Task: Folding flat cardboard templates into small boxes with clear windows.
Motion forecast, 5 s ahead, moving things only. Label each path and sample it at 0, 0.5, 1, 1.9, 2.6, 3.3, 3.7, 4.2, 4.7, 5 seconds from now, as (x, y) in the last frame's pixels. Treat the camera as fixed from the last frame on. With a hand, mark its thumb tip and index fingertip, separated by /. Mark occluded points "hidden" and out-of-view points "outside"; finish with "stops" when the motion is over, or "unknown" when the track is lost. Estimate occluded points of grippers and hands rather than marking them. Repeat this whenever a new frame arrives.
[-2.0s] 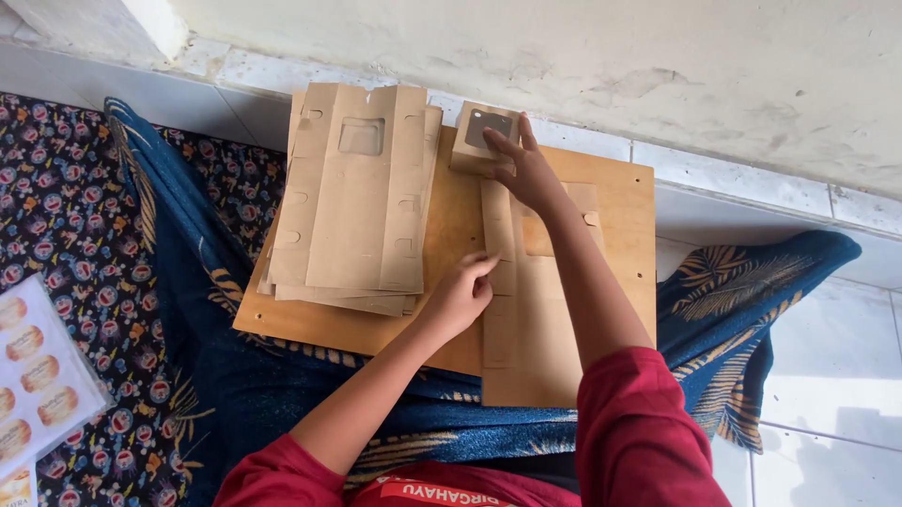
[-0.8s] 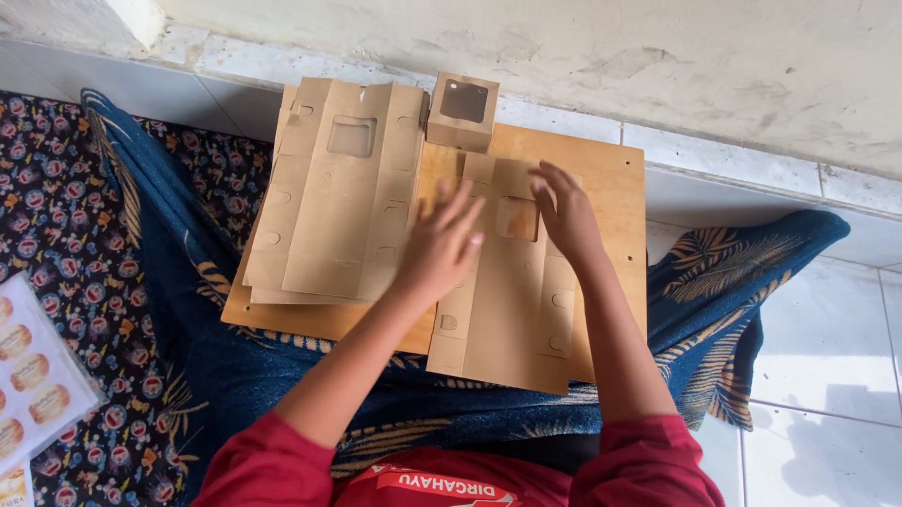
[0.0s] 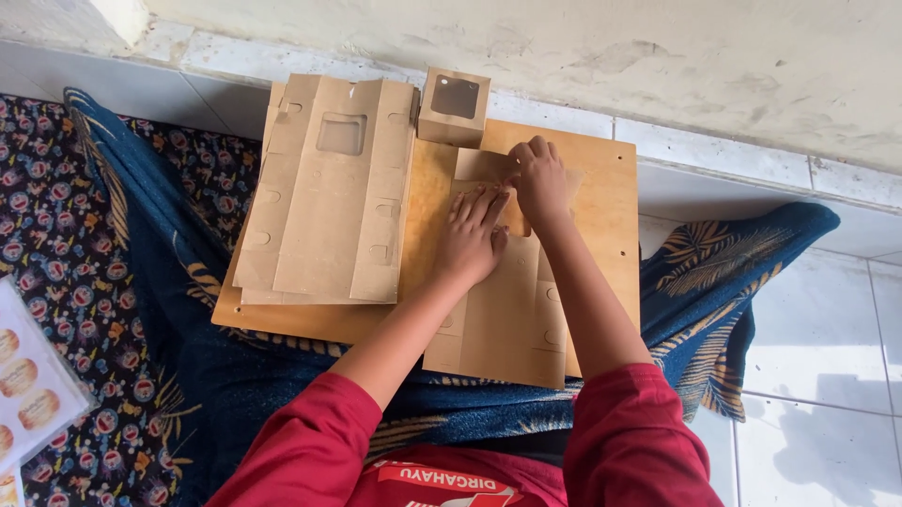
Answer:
left hand: (506, 231)/(507, 194) (504, 231)/(502, 200) (491, 222)/(491, 207) (494, 221)/(499, 197) (491, 222)/(492, 188) (493, 222)/(497, 204) (493, 227)/(499, 209) (502, 276)/(503, 234) (503, 277)/(497, 252) (500, 281)/(493, 258)
right hand: (509, 186)/(516, 162) (506, 188)/(508, 192) (516, 202)/(502, 196) (526, 199)/(526, 205) (506, 209)/(500, 188) (517, 216)/(524, 194) (511, 207)/(513, 180) (519, 190)/(526, 179) (512, 245)/(501, 242) (518, 256)/(504, 234)

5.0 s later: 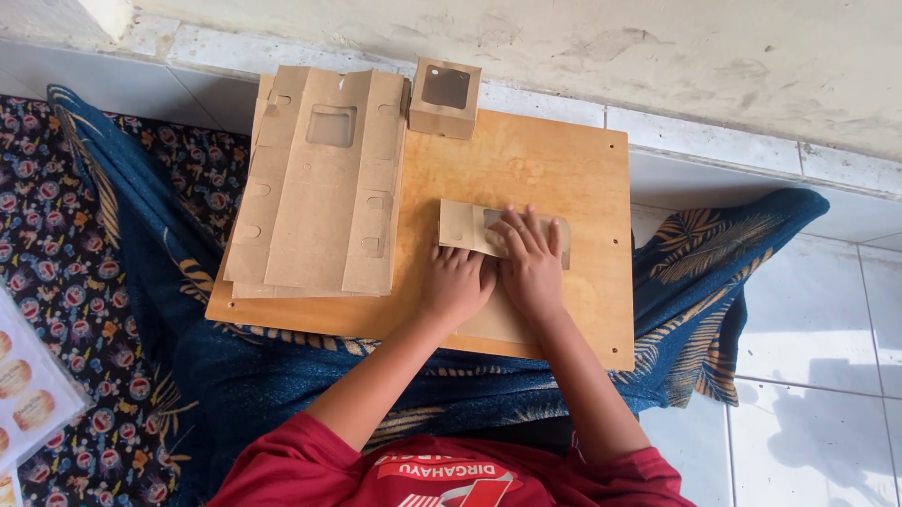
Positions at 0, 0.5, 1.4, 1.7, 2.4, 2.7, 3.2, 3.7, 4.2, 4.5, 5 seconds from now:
left hand: (492, 273)/(485, 251) (495, 266)/(494, 227) (485, 263)/(480, 258) (457, 253)/(448, 267) (492, 256)/(493, 221) (490, 260)/(499, 223) (505, 270)/(510, 243) (501, 272)/(509, 246) (502, 273)/(508, 250) (500, 273)/(503, 251) (500, 270)/(505, 242)
right hand: (510, 249)/(495, 227) (520, 215)/(512, 209) (509, 257)/(483, 225) (486, 268)/(484, 228) (505, 245)/(495, 227) (516, 221)/(524, 215) (516, 219)/(524, 211) (494, 214)/(498, 205) (471, 210)/(480, 207) stops

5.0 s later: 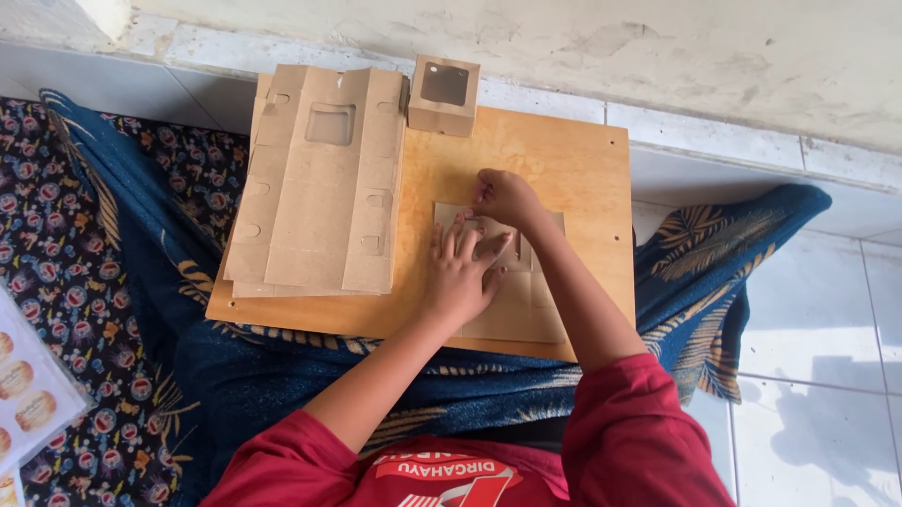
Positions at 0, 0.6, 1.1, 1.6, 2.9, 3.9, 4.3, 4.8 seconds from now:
brown cardboard box template with window: (499, 272) (500, 276) (503, 277) (502, 278) (496, 240) (506, 238) (501, 258) (510, 232)
left hand: (502, 269)/(508, 241) (504, 269)/(510, 239) (506, 271)/(515, 241) (505, 274)/(516, 244) (506, 273)/(484, 243) (497, 276)/(507, 266) (464, 225)/(501, 272) (421, 225)/(440, 204)
right hand: (472, 214)/(482, 200) (477, 216)/(488, 201) (522, 225)/(540, 209) (511, 222)/(516, 212) (541, 251)/(558, 255) (556, 305)/(551, 246) (535, 314)/(524, 294) (532, 257)/(539, 250)

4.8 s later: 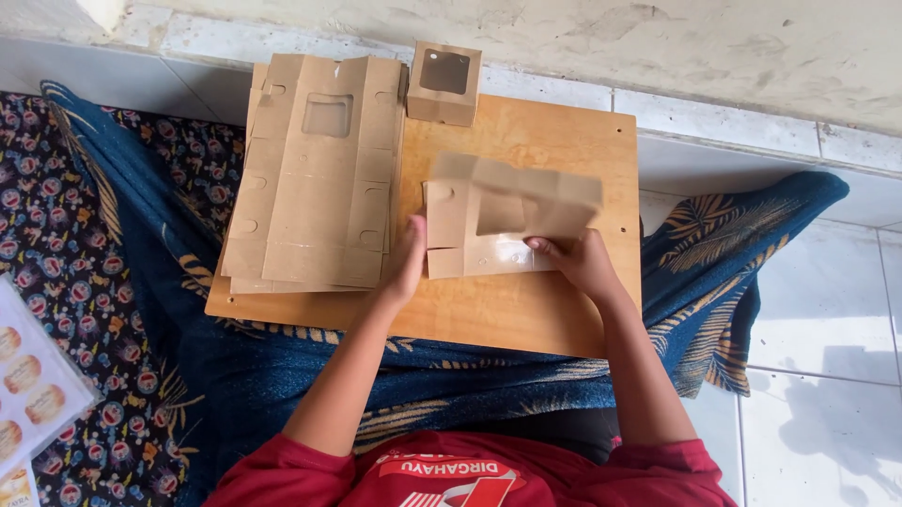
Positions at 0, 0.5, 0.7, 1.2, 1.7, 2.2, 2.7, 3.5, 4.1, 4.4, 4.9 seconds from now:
brown cardboard box template with window: (507, 223) (497, 216) (492, 211) (488, 208) (489, 208) (489, 209) (489, 209) (496, 214) (507, 205) (486, 163) (498, 192)
left hand: (413, 218)/(434, 194) (462, 241)/(474, 211) (460, 246)/(476, 220) (483, 257)/(486, 237) (483, 263)/(480, 236) (480, 261)/(482, 231) (479, 262)/(482, 230) (483, 266)/(493, 241) (489, 247)/(501, 216) (447, 232)/(469, 214) (476, 253)/(474, 233)
right hand: (530, 248)/(538, 241) (518, 246)/(574, 187) (525, 208)/(563, 153) (496, 206)/(502, 180) (485, 274)/(507, 215) (505, 271)/(538, 219) (481, 274)/(522, 202) (532, 263)/(569, 215) (590, 215)/(623, 186) (539, 213)/(568, 177) (522, 209)/(548, 192)

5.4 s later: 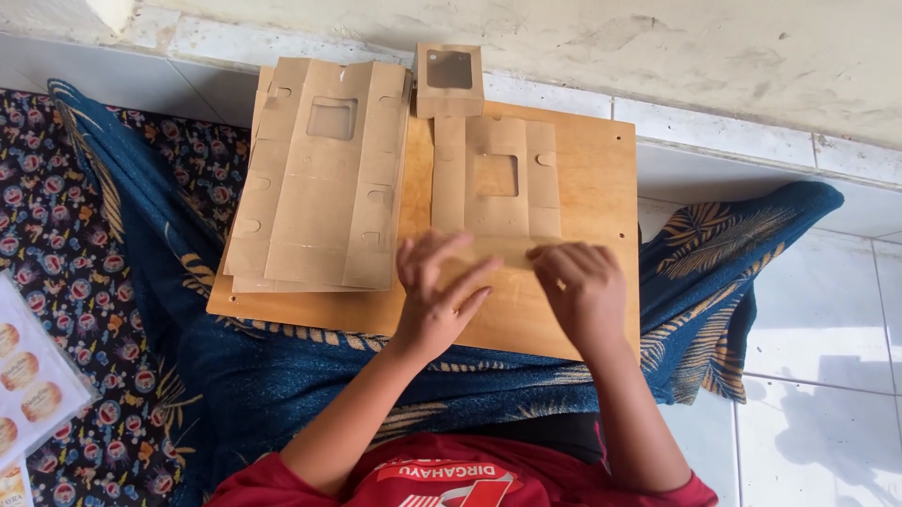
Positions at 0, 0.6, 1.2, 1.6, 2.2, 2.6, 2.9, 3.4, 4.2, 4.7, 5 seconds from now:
brown cardboard box template with window: (495, 204) (504, 223) (506, 237) (504, 234) (502, 234) (503, 235) (518, 244) (535, 211) stops
small assembled cardboard box with window: (450, 80) (450, 80) (450, 80) (439, 55) (436, 92) (440, 96) (448, 102) stops
left hand: (488, 282)/(487, 259) (475, 318)/(480, 312) (479, 306)/(488, 303) (480, 300)/(490, 296) (480, 300)/(489, 304) (481, 299)/(491, 302) (489, 308)/(504, 307) (513, 275)/(519, 276) (506, 286)/(507, 273) (501, 291)/(506, 270) (501, 295)/(509, 274)
right hand: (536, 258)/(536, 269) (515, 321)/(511, 319) (458, 106)/(463, 51) (463, 100)/(448, 70) (460, 121)/(444, 107) (464, 127)/(445, 106) (507, 182)/(505, 150) (552, 228)/(553, 199) (518, 297)/(526, 277) (512, 305)/(539, 272) (526, 310)/(554, 284)

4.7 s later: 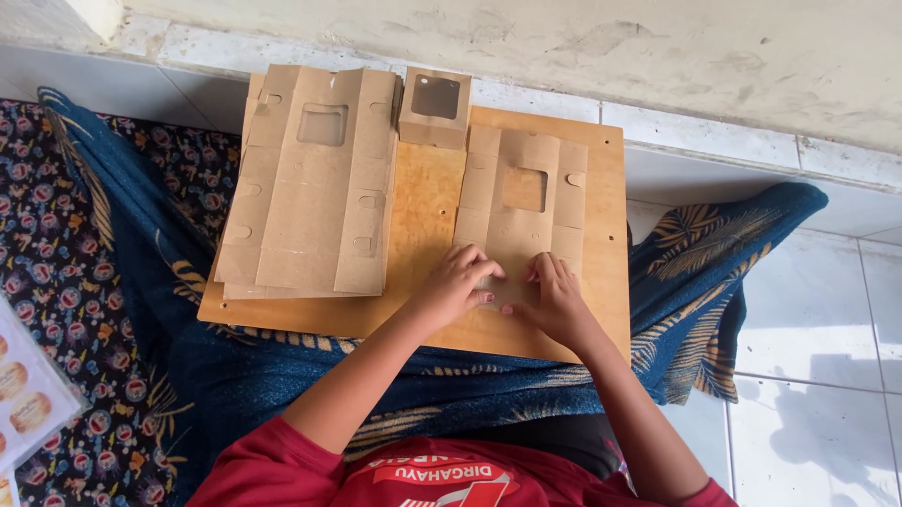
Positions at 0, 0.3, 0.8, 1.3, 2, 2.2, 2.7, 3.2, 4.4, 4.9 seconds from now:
brown cardboard box template with window: (520, 221) (521, 222) (520, 222) (519, 224) (518, 226) (519, 226) (518, 224) (523, 222) (561, 243) (552, 261)
left hand: (490, 298)/(495, 277) (491, 303)/(498, 281) (489, 302)/(496, 281) (489, 306)/(497, 280) (489, 311)/(499, 299) (489, 308)/(499, 294) (500, 324)/(499, 297) (501, 297)/(497, 291) (471, 281)/(488, 267) (471, 255)/(484, 232)
right hand: (502, 312)/(528, 278) (515, 317)/(543, 290) (488, 313)/(524, 288) (504, 316)/(531, 282) (515, 328)/(543, 280) (513, 329)/(534, 280) (516, 315)/(522, 302) (513, 295)/(512, 293) (523, 313)/(517, 313) (487, 275)/(486, 244)

